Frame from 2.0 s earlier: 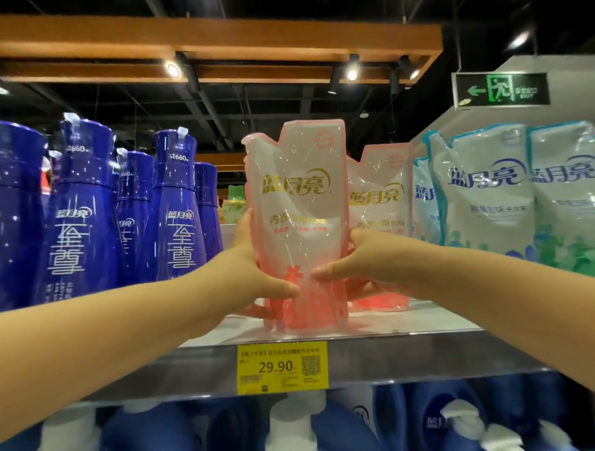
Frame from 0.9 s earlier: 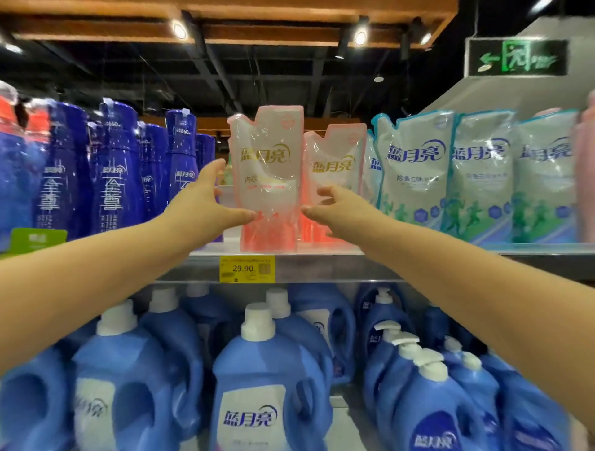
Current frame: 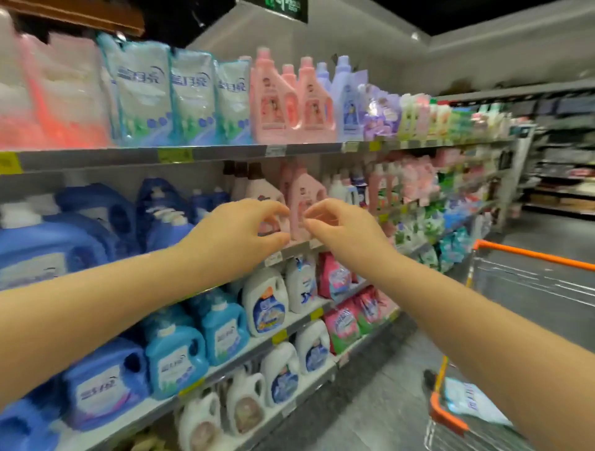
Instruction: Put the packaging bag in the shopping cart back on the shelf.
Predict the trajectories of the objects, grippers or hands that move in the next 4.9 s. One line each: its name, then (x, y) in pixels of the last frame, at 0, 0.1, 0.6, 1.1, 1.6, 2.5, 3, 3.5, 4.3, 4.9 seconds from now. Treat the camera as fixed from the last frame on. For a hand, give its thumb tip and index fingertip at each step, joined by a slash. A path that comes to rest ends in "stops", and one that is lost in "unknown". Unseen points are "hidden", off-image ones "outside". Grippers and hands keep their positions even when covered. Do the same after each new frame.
blue and white detergent refill pouch: (474, 402) (474, 402) (474, 402) (474, 402) (493, 413) (497, 409) (520, 293) (477, 201) (237, 120) (167, 70)
left hand: (293, 229)/(298, 204) (402, 245)/(399, 222) outside (539, 356)/(532, 352) (517, 418)/(517, 436) (502, 395)/(510, 405) (536, 291)/(521, 284) (482, 198)/(486, 185) (242, 113)/(228, 98) (171, 58)/(150, 36)
right hand: (303, 219)/(299, 216) (409, 243)/(403, 243) outside (575, 394)/(579, 392) (523, 399)/(532, 396) (513, 386)/(517, 382) (550, 293)/(558, 290) (484, 218)/(481, 209) (241, 135)/(244, 123) (176, 67)/(187, 67)

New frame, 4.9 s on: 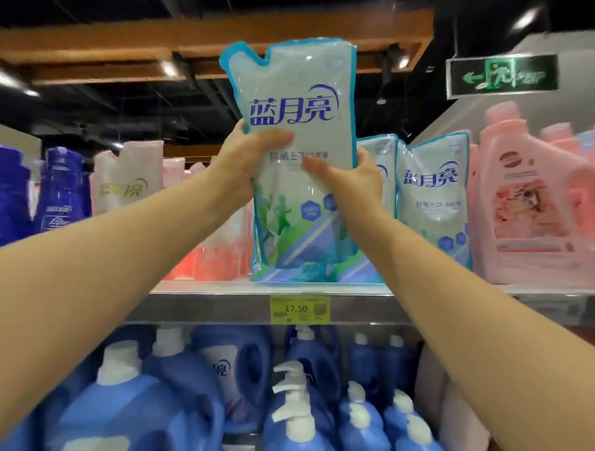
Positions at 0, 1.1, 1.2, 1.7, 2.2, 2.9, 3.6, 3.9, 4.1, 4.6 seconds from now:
blue and white detergent refill pouch: (297, 166) (298, 206) (297, 205) (299, 206) (299, 206) (288, 204) (294, 209) stops
left hand: (295, 142)/(281, 122) (268, 174)/(267, 168) (266, 171)/(265, 167) (266, 212)/(247, 201) (265, 206)/(245, 207) (256, 191)/(232, 160) unknown
right hand: (304, 156)/(327, 155) (277, 196)/(307, 190) (280, 195)/(311, 191) (307, 195)/(313, 209) (305, 195)/(307, 213) (323, 199)/(333, 188) unknown

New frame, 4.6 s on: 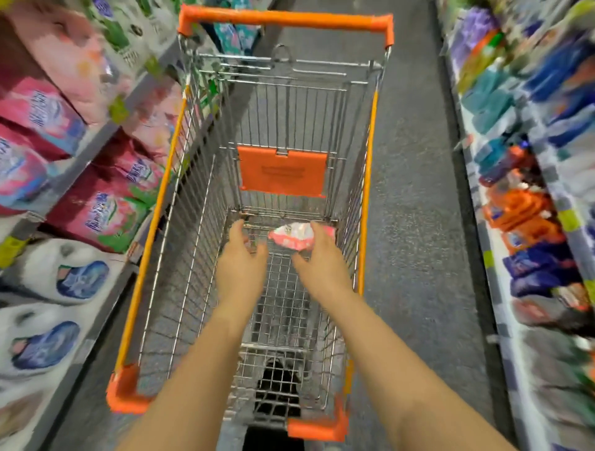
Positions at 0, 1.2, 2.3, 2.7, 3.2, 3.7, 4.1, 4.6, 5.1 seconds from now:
pink and white detergent refill pouch: (299, 236) (284, 219) hidden hidden hidden hidden hidden hidden hidden
left hand: (261, 240)/(239, 217) (278, 214)/(281, 218) unknown
right hand: (294, 253)/(312, 219) (275, 225)/(279, 215) unknown

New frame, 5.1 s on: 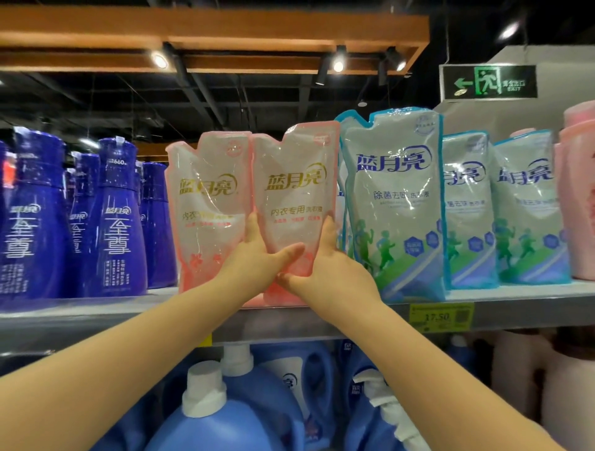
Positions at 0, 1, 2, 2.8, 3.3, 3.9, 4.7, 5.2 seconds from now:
pink and white detergent refill pouch: (296, 214) (296, 214) (324, 195) (301, 208) (295, 216) (301, 214) stops
left hand: (302, 242)/(251, 204) (292, 250)/(257, 232) (224, 310)/(195, 256) (312, 248)/(269, 188) (308, 275)/(297, 218) (364, 240)/(346, 189) (286, 246)/(282, 215) (269, 263)/(272, 274)
right hand: (273, 271)/(330, 206) (281, 272)/(329, 215) (372, 325)/(380, 249) (290, 192)/(319, 150) (282, 192)/(319, 152) (387, 232)/(432, 186) (389, 257)/(405, 196) (317, 274)/(316, 236)

